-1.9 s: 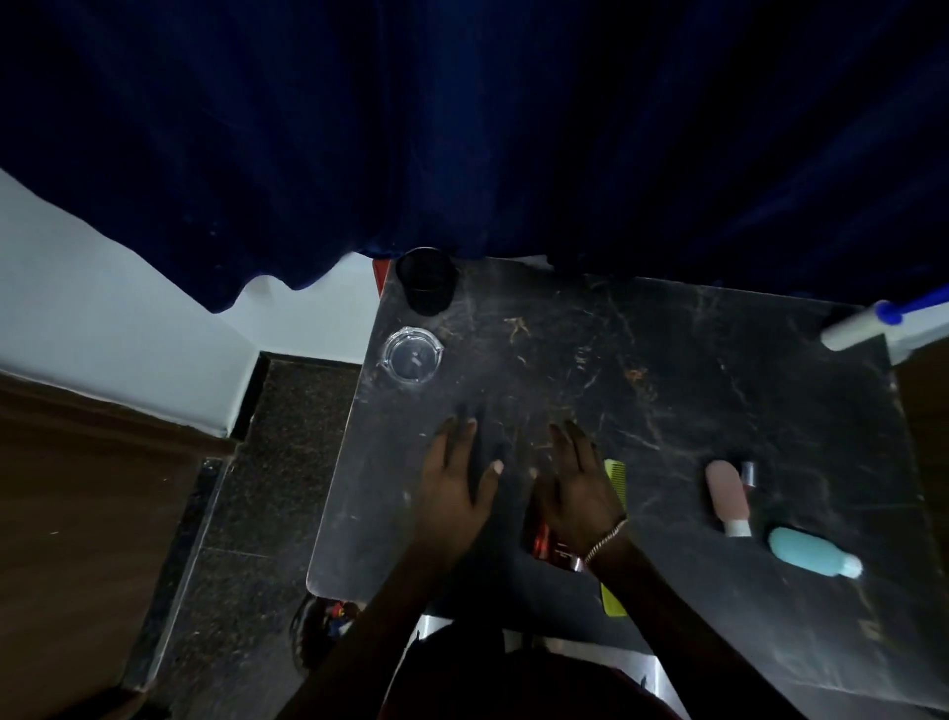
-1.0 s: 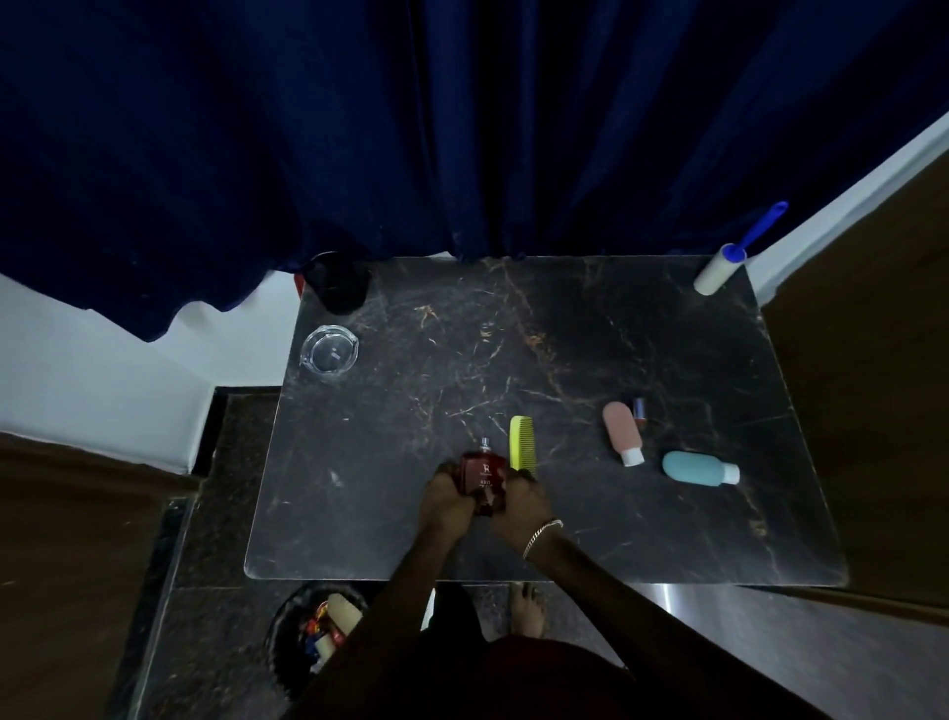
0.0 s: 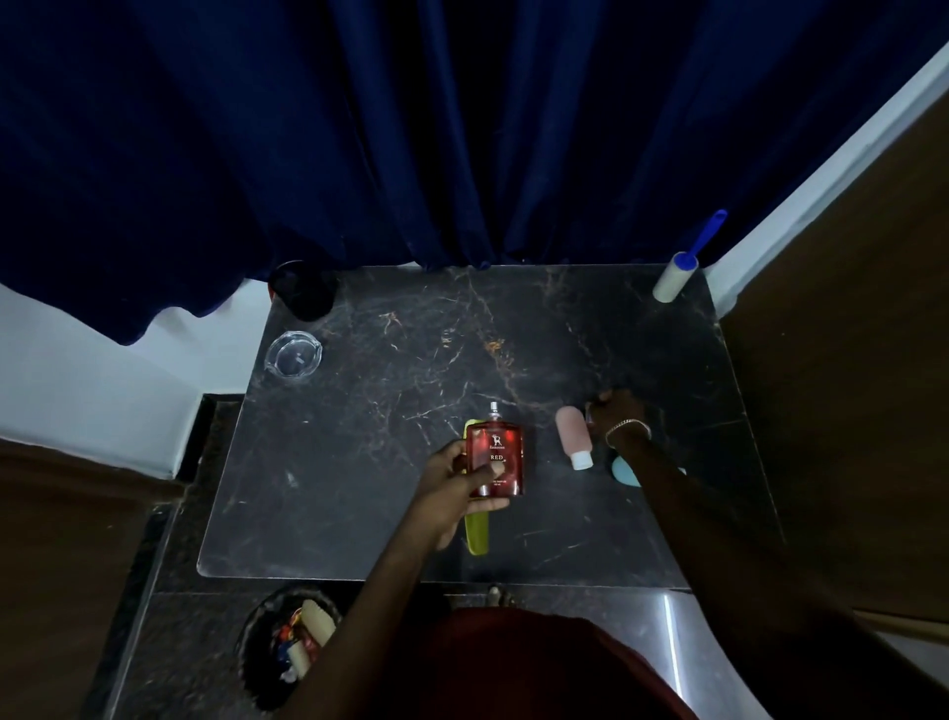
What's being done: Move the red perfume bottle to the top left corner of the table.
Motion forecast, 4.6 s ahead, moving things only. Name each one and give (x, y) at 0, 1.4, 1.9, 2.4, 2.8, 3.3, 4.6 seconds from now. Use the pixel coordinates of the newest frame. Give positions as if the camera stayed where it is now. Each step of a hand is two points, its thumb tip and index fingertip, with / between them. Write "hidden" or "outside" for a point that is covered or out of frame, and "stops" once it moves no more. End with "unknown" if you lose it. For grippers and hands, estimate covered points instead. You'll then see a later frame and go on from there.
red perfume bottle: (495, 459) (519, 516) (504, 509) (472, 497) (414, 441) (383, 349) (370, 285)
silver perfume cap: hidden (570, 460) (539, 440) (497, 429) (429, 382) (389, 306) (364, 261)
left hand: (501, 471)/(492, 450) (532, 510)/(521, 477) (511, 502)/(500, 476) (476, 480)/(472, 466) (410, 425)/(412, 415) (370, 336)/(372, 323) (373, 305)/(351, 278)
right hand: (594, 407)/(595, 411) (570, 469)/(553, 451) (530, 462)/(540, 425) (498, 436)/(493, 410) (422, 426)/(429, 395) (386, 352)/(394, 335) (371, 290)/(367, 265)

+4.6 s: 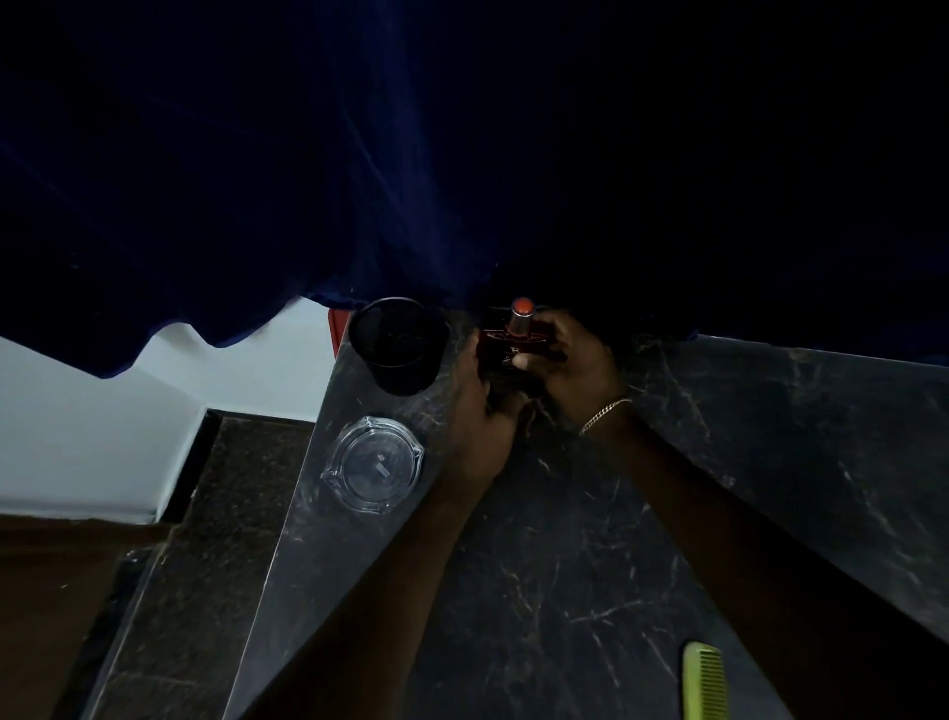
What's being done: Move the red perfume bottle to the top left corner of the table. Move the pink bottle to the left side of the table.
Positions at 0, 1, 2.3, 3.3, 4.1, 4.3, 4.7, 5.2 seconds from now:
pink bottle: (876, 695) (876, 695) (878, 683) (589, 465) (502, 427) (504, 429) (501, 430) (496, 431)
left hand: (520, 393)/(483, 335) (670, 689)/(625, 578) outside/(903, 716) (588, 512)/(574, 484) (490, 463)/(483, 429) (491, 462)/(484, 426) (493, 459)/(469, 405) (564, 581)/(545, 493)
right hand: (518, 363)/(520, 321) (751, 691)/(773, 580) outside (609, 522)/(613, 494) (531, 453)/(527, 408) (528, 450)/(524, 407) (513, 463)/(519, 413) (612, 567)/(643, 484)

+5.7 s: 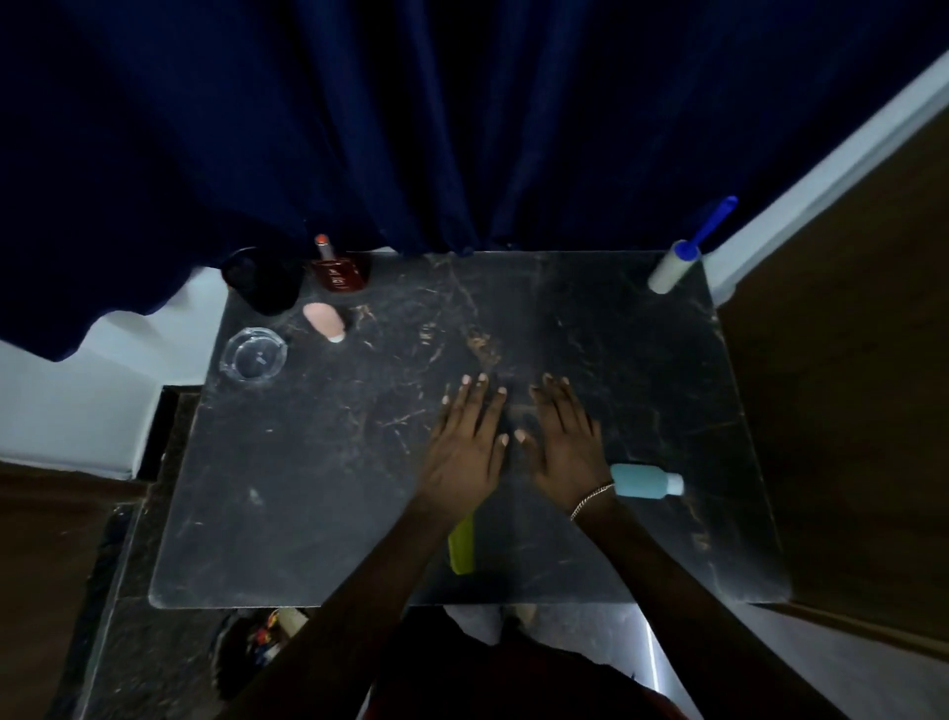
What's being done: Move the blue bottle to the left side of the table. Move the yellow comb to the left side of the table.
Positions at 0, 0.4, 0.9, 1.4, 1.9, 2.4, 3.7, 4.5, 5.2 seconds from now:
light blue bottle: (644, 481) (644, 481) (644, 477) (586, 434) (408, 381) (328, 360) (312, 371) stops
yellow comb: (461, 543) (461, 543) (461, 543) (461, 543) (461, 543) (461, 543) (461, 543) (461, 543) (465, 508)
left hand: (502, 433)/(495, 389) (625, 479)/(604, 444) (628, 478)/(616, 460) (566, 428)/(556, 420) (403, 379)/(410, 384) (324, 375)/(324, 359) (307, 405)/(292, 374) (426, 470)/(420, 459) (443, 505)/(457, 503)
right hand: (523, 433)/(537, 388) (647, 472)/(658, 451) (653, 483)/(666, 466) (585, 457)/(596, 419) (415, 399)/(421, 412) (325, 383)/(332, 366) (331, 399)/(329, 358) (466, 469)/(479, 435) (481, 512)/(483, 493)

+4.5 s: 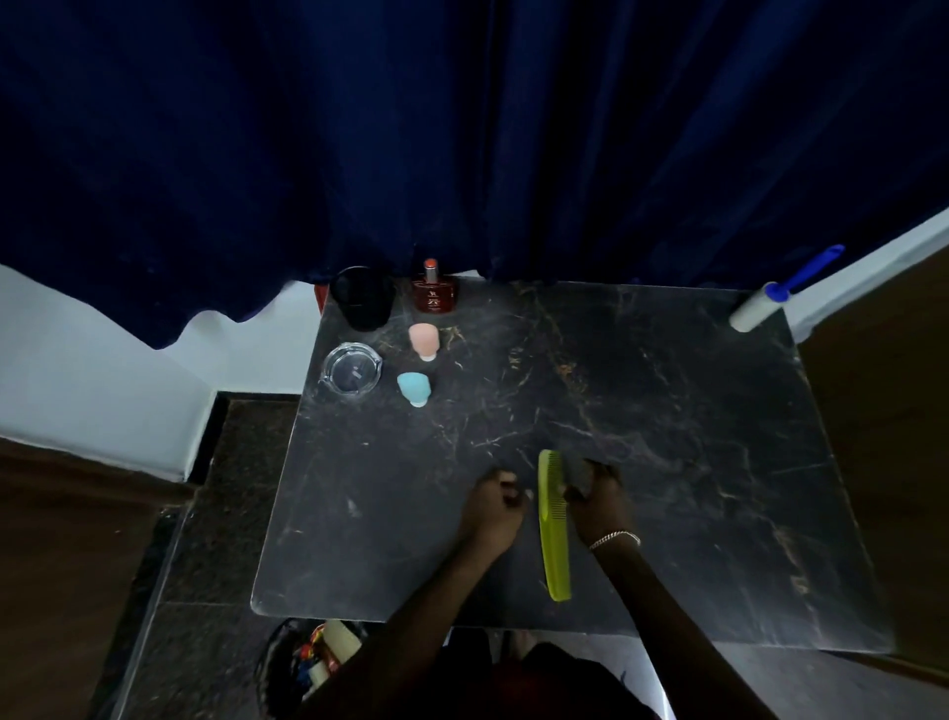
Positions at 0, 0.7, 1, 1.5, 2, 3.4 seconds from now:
yellow comb: (553, 524) (564, 533) (570, 550) (586, 496) (572, 457) (480, 341)
left hand: (529, 492)/(518, 481) (545, 529)/(557, 527) (552, 537)/(566, 541) (572, 494)/(585, 500) (569, 475)/(570, 469) (486, 378)/(472, 360)
right hand: (568, 494)/(578, 461) (583, 538)/(581, 519) (584, 549)/(581, 541) (617, 492)/(610, 489) (602, 463)/(598, 434) (492, 363)/(485, 348)

